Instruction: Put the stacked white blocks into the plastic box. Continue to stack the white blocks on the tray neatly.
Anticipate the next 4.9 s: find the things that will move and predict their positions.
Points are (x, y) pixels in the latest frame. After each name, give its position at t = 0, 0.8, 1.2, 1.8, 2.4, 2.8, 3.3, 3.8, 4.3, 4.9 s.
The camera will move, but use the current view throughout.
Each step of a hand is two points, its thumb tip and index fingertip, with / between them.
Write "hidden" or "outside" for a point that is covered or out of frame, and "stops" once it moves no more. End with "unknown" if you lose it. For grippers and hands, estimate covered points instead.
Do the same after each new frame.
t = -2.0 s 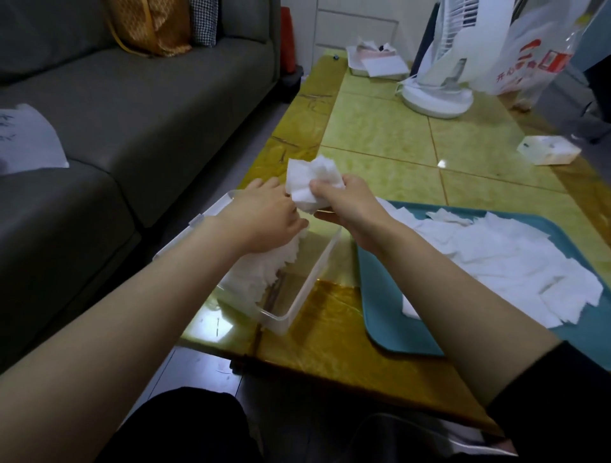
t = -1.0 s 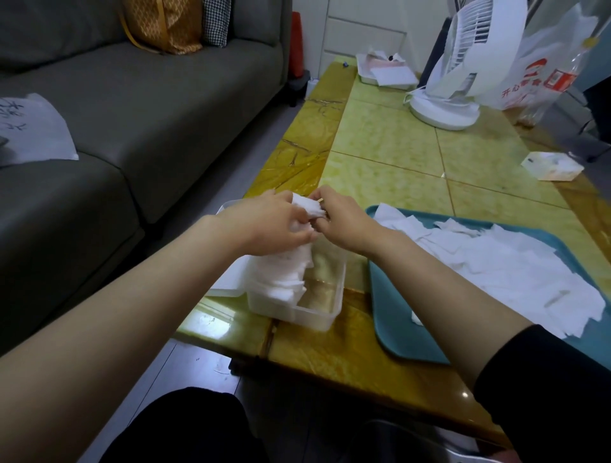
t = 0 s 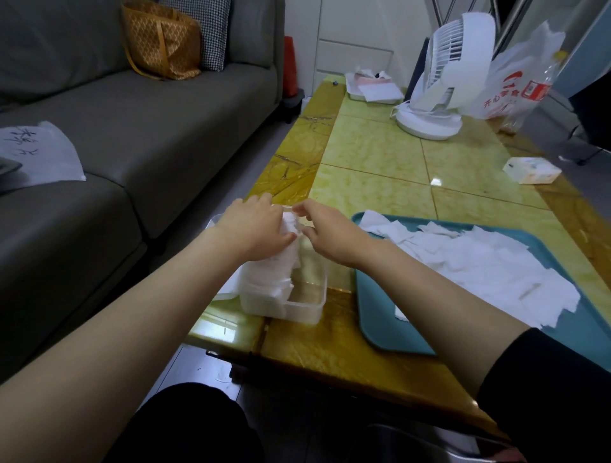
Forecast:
clear plastic box with hinged lid: (282, 272) (265, 261) stops
stack of white cotton pads: hidden (411, 264) (408, 263) (411, 244) (420, 251) (416, 257) (424, 251) (426, 253) (431, 247) (433, 248)
left hand: (296, 227)/(277, 210) (394, 299)/(386, 281) (397, 283)/(387, 275) (415, 260)/(415, 251) (421, 257)/(410, 262) (414, 244)/(398, 253) (416, 248)/(403, 263) (405, 243)/(428, 259) (407, 253)/(441, 253) (425, 254)/(444, 260)
right hand: (302, 225)/(294, 206) (413, 280)/(426, 261) (416, 269)/(416, 255) (416, 257)/(406, 254) (417, 266)/(432, 239) (420, 261)/(434, 250) (441, 247)/(435, 247) (438, 248)/(434, 249) (447, 242)/(441, 242) (445, 244)/(440, 244)

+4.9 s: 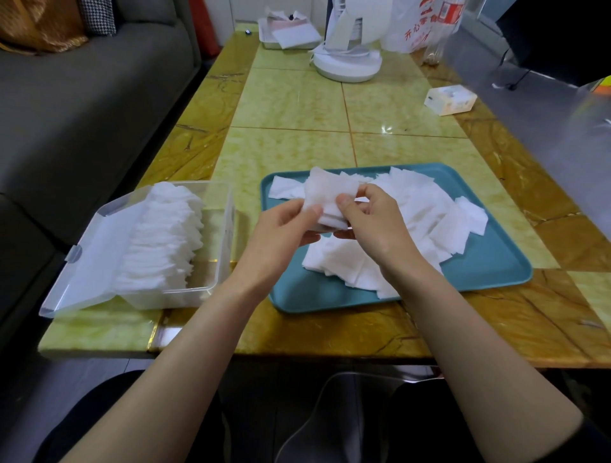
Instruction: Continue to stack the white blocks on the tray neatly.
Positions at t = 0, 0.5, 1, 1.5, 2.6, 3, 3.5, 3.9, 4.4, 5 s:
stack of white cotton pads: (327, 199) (325, 206) (324, 210) (322, 211) (297, 209) (297, 210) (295, 208) (308, 210) (299, 202) (295, 206)
white cotton pad: hidden hidden hidden hidden (342, 249) (342, 252) (338, 192) (319, 209) hidden hidden
left hand: (316, 207)/(335, 209) (306, 225)/(328, 222) (318, 226)/(337, 218) (324, 212)/(334, 215) (297, 208)/(283, 210) (296, 208)/(282, 215) (295, 205)/(285, 214) (304, 208)/(305, 222) (297, 201)/(298, 202) (294, 202)/(296, 199)
right hand: (339, 192)/(339, 193) (358, 176)/(358, 179) (334, 199)/(333, 198) (331, 203)/(333, 198) (337, 250)/(340, 238) (337, 257)/(339, 237) (346, 188)/(338, 190) (328, 207)/(324, 212) (328, 229)/(338, 218) (339, 244)/(335, 243)

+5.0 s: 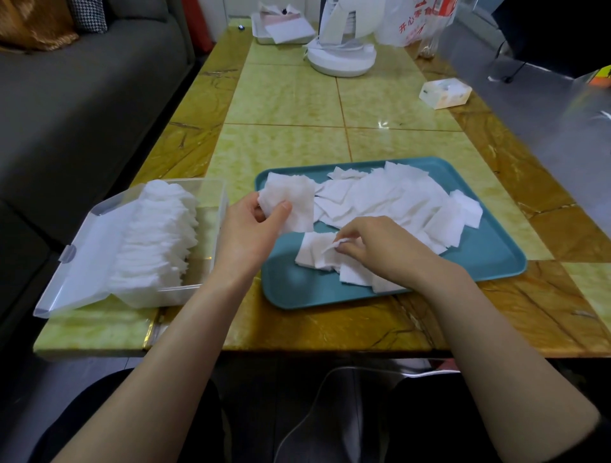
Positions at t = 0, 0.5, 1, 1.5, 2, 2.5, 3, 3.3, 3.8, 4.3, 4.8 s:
stack of white cotton pads: (289, 202) (320, 223) (318, 220) (294, 210) (284, 209) (280, 209) (281, 209) (279, 207) (307, 221) (313, 236) (285, 213)
white cotton pad: (329, 250) (329, 223) hidden hidden hidden hidden hidden hidden hidden hidden hidden
white cotton pad: hidden hidden hidden (329, 253) (342, 241) (317, 207) hidden hidden hidden hidden hidden
white cotton pad: hidden hidden hidden hidden hidden hidden (325, 221) (326, 219) (321, 232) (319, 238) hidden
left hand: (288, 198)/(290, 195) (315, 222)/(320, 225) (315, 218)/(323, 212) (294, 204)/(296, 205) (282, 202)/(284, 202) (289, 204)/(284, 216) (278, 198)/(285, 197) (281, 196)/(283, 198) (315, 220)/(307, 230) (313, 216)/(309, 238) (283, 208)/(284, 214)
right hand: (334, 240)/(330, 239) (327, 205)/(333, 209) (328, 203)/(347, 182) (318, 256)/(322, 229) (325, 224)/(329, 226) (332, 196)/(318, 195) (339, 214)/(334, 216) (340, 203)/(336, 206) (317, 209)/(321, 211) (314, 216)/(324, 213) (310, 269)/(315, 239)

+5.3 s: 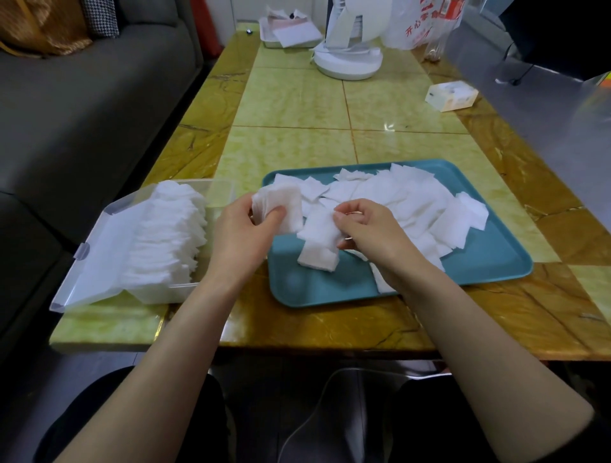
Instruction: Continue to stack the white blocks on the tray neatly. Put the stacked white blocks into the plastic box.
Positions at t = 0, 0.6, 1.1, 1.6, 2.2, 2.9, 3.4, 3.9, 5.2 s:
clear plastic box with hinged lid: (162, 244) (162, 244) (162, 244) (162, 244) (162, 244) (162, 244) (162, 244) (162, 244) (175, 258)
stack of white cotton pads: (279, 208) (299, 211) (301, 212) (282, 205) (287, 215) (319, 226) (308, 226) (293, 211) (183, 168)
white cotton pad: (321, 227) (309, 211) hidden hidden hidden hidden hidden hidden hidden
white cotton pad: (318, 257) (318, 257) (318, 257) (315, 253) (319, 238) (325, 235) hidden hidden hidden
left hand: (278, 205)/(281, 209) (305, 208)/(304, 222) (316, 212)/(311, 212) (286, 199)/(282, 204) (289, 215)/(286, 218) (321, 217)/(319, 228) (301, 234)/(302, 224) (280, 221)/(277, 203) (198, 195)/(191, 206)
right hand: (334, 213)/(334, 214) (318, 208)/(323, 215) (318, 212)/(326, 216) (308, 258)/(318, 220) (326, 226)/(314, 213) (321, 215)/(338, 205) (304, 227)/(300, 198) (290, 211)/(298, 207) (186, 188)/(191, 178)

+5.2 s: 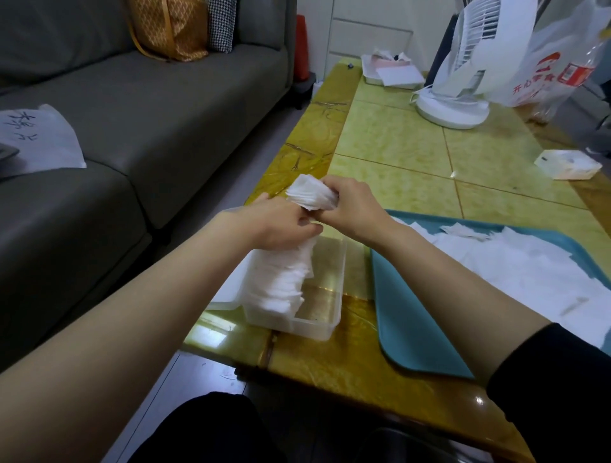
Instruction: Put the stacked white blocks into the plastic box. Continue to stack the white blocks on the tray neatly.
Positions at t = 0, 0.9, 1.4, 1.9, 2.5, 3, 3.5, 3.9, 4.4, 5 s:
clear plastic box with hinged lid: (284, 279) (297, 273) stops
stack of white cotton pads: (311, 193) (302, 205) (291, 215) (287, 216) hidden hidden hidden hidden hidden hidden
stack of white cotton pads: hidden hidden hidden hidden hidden (468, 296) (459, 293) (463, 296) (447, 293) (434, 284)
left hand: (318, 221)/(304, 229) (311, 221)/(296, 218) (304, 228)/(290, 204) (284, 208)/(281, 205) (324, 212)/(321, 191) (420, 312)/(418, 293) (440, 293)/(425, 267) (444, 285)/(436, 292) (444, 284)/(426, 286) (428, 276)/(421, 275)
right hand: (308, 212)/(316, 204) (307, 218)/(308, 218) (290, 213)/(310, 222) (285, 209)/(289, 209) (352, 207)/(342, 193) (455, 308)/(475, 266) (454, 276)/(456, 279) (464, 275)/(476, 256) (491, 339)/(497, 298) (507, 281)/(515, 297)

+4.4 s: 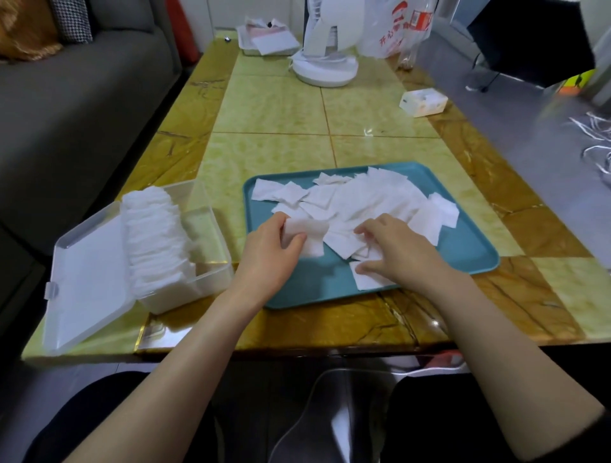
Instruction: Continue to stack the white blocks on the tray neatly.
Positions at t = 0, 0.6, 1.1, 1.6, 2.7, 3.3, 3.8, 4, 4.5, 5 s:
stack of white cotton pads: (305, 236) (297, 231) (310, 225) (313, 229) (300, 229) (293, 226) (292, 226) (290, 225) (283, 215) (283, 217)
white cotton pad: hidden hidden hidden hidden hidden (320, 253) (322, 248) (324, 238) (315, 239) (323, 237)
left hand: (299, 228)/(288, 235) (286, 225)/(285, 226) (306, 229)/(306, 238) (324, 219)/(328, 230) (295, 219)/(295, 224) (285, 215)/(286, 220) (283, 215)/(281, 220) (283, 214)/(284, 219) (270, 205)/(272, 207) (270, 207)/(274, 209)
right hand: (354, 264)/(355, 229) (343, 211)/(347, 223) (328, 217)/(325, 225) (327, 222)/(330, 227) (364, 192)/(357, 192) (312, 263)/(321, 244) (323, 239)/(325, 246) (330, 224)/(331, 227) (322, 233)/(322, 233) (330, 224)/(330, 224)

